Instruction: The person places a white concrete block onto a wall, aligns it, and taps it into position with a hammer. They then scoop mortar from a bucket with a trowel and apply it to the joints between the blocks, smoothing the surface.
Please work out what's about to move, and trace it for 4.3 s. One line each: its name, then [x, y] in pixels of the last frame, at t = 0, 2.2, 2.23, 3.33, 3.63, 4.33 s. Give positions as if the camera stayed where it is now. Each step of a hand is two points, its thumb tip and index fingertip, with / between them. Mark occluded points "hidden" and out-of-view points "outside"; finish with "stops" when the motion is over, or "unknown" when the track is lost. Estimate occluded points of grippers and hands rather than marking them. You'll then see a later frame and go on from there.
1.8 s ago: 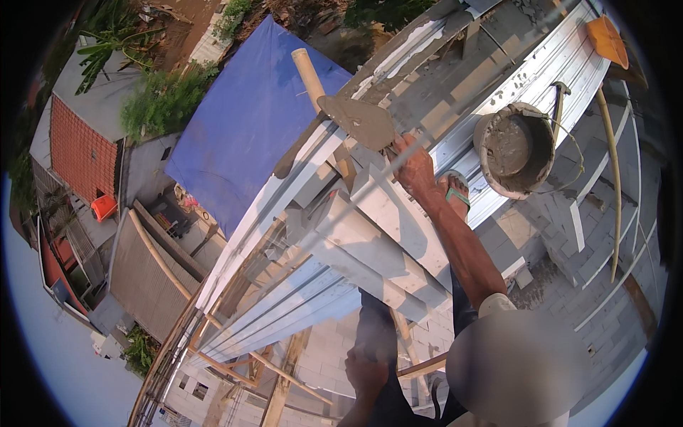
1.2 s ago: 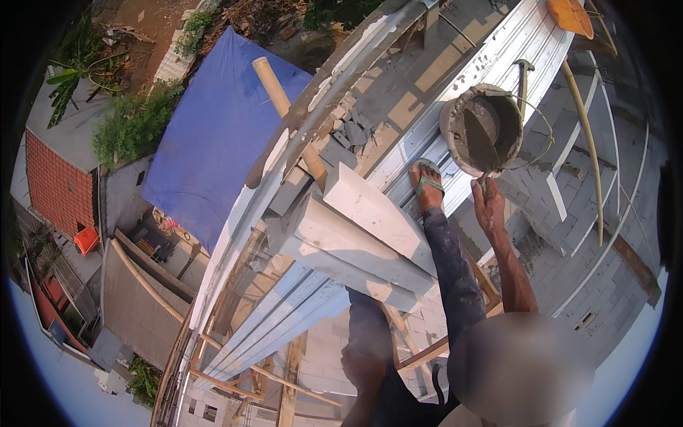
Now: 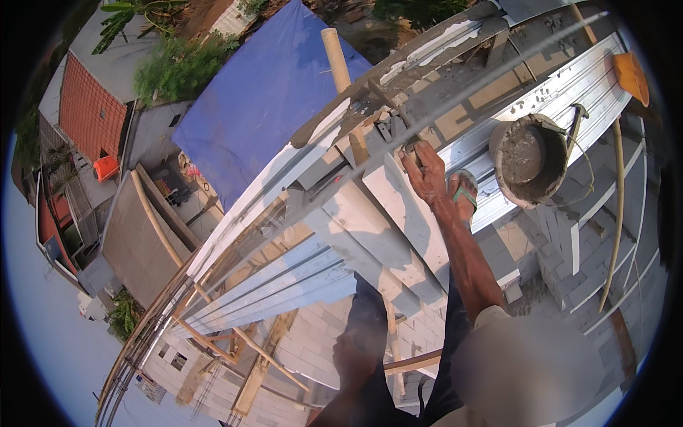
mortar trowel with wooden handle: [395, 120] [489, 81] [497, 81] [515, 166] [518, 182] [526, 59]
right hand: [405, 157]/[409, 150] [509, 119]/[500, 126] [512, 105]/[500, 114] [518, 186]/[523, 187] [512, 197]/[515, 196] [546, 77]/[544, 90]

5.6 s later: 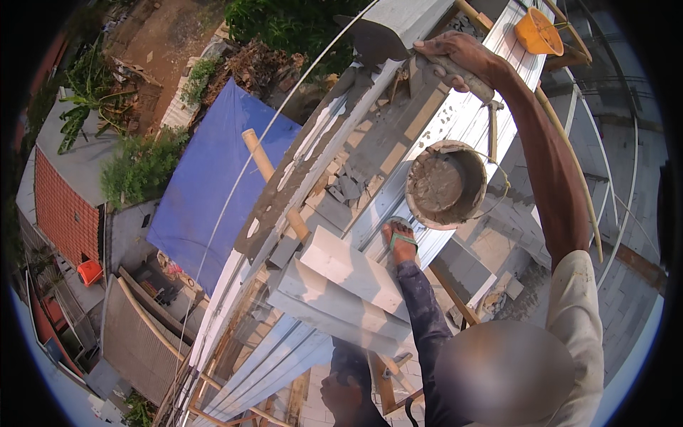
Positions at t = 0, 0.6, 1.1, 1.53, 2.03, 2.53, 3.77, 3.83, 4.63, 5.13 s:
mortar trowel with wooden handle: [397, 51] [463, 196] [451, 202] stops
white concrete block: [352, 269] [352, 269] [352, 269] [356, 261] [363, 284] [306, 343] [289, 159] [292, 158] [300, 147] [305, 141]
left hand: [351, 380]/[335, 375] [352, 380]/[336, 375] [353, 381]/[337, 376] [352, 385]/[338, 381] [358, 381]/[343, 377] [321, 384]/[283, 381] [248, 267]/[217, 246] [249, 263]/[217, 243] [255, 253]/[220, 228] [252, 257]/[221, 229]
right hand: [422, 37]/[435, 63] [479, 213]/[481, 210] [386, 311]/[392, 280] [390, 302]/[399, 276] [398, 331]/[412, 306] [351, 360]/[341, 337] [291, 179]/[259, 174] [293, 176]/[261, 170] [303, 164]/[268, 157] [344, 185]/[319, 156]

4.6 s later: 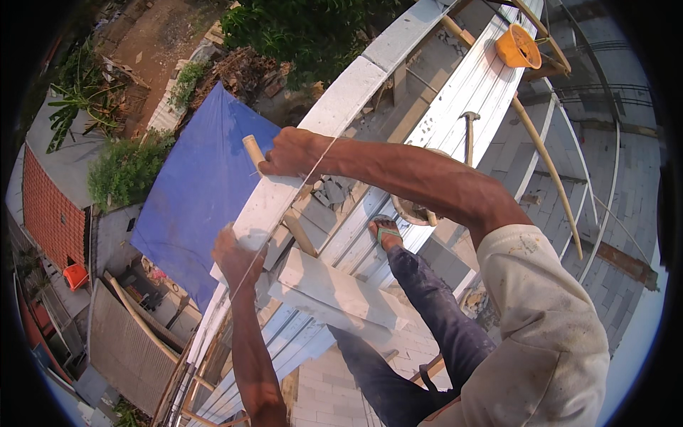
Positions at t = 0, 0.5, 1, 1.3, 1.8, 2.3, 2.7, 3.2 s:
white concrete block: [299, 155] [300, 151] [235, 160] [210, 144] [228, 170] [297, 150] [300, 175] [300, 159]
claw hammer with wooden handle: [470, 137] [470, 137] [470, 137] [470, 137] [471, 132] [516, 148] [549, 104] [220, 175]
left hand: [263, 247]/[232, 225] [261, 250]/[234, 225] [237, 266]/[202, 241] [235, 266]/[193, 244] [249, 262]/[213, 240] [260, 250]/[230, 232] [263, 234]/[249, 218] [265, 192]/[254, 184]
right hand: [305, 169]/[276, 163] [342, 184]/[324, 162] [481, 154]/[479, 158] [461, 172]/[466, 162] [473, 152]/[476, 157] [510, 172]/[505, 170] [560, 124]/[534, 101] [220, 174]/[214, 158]

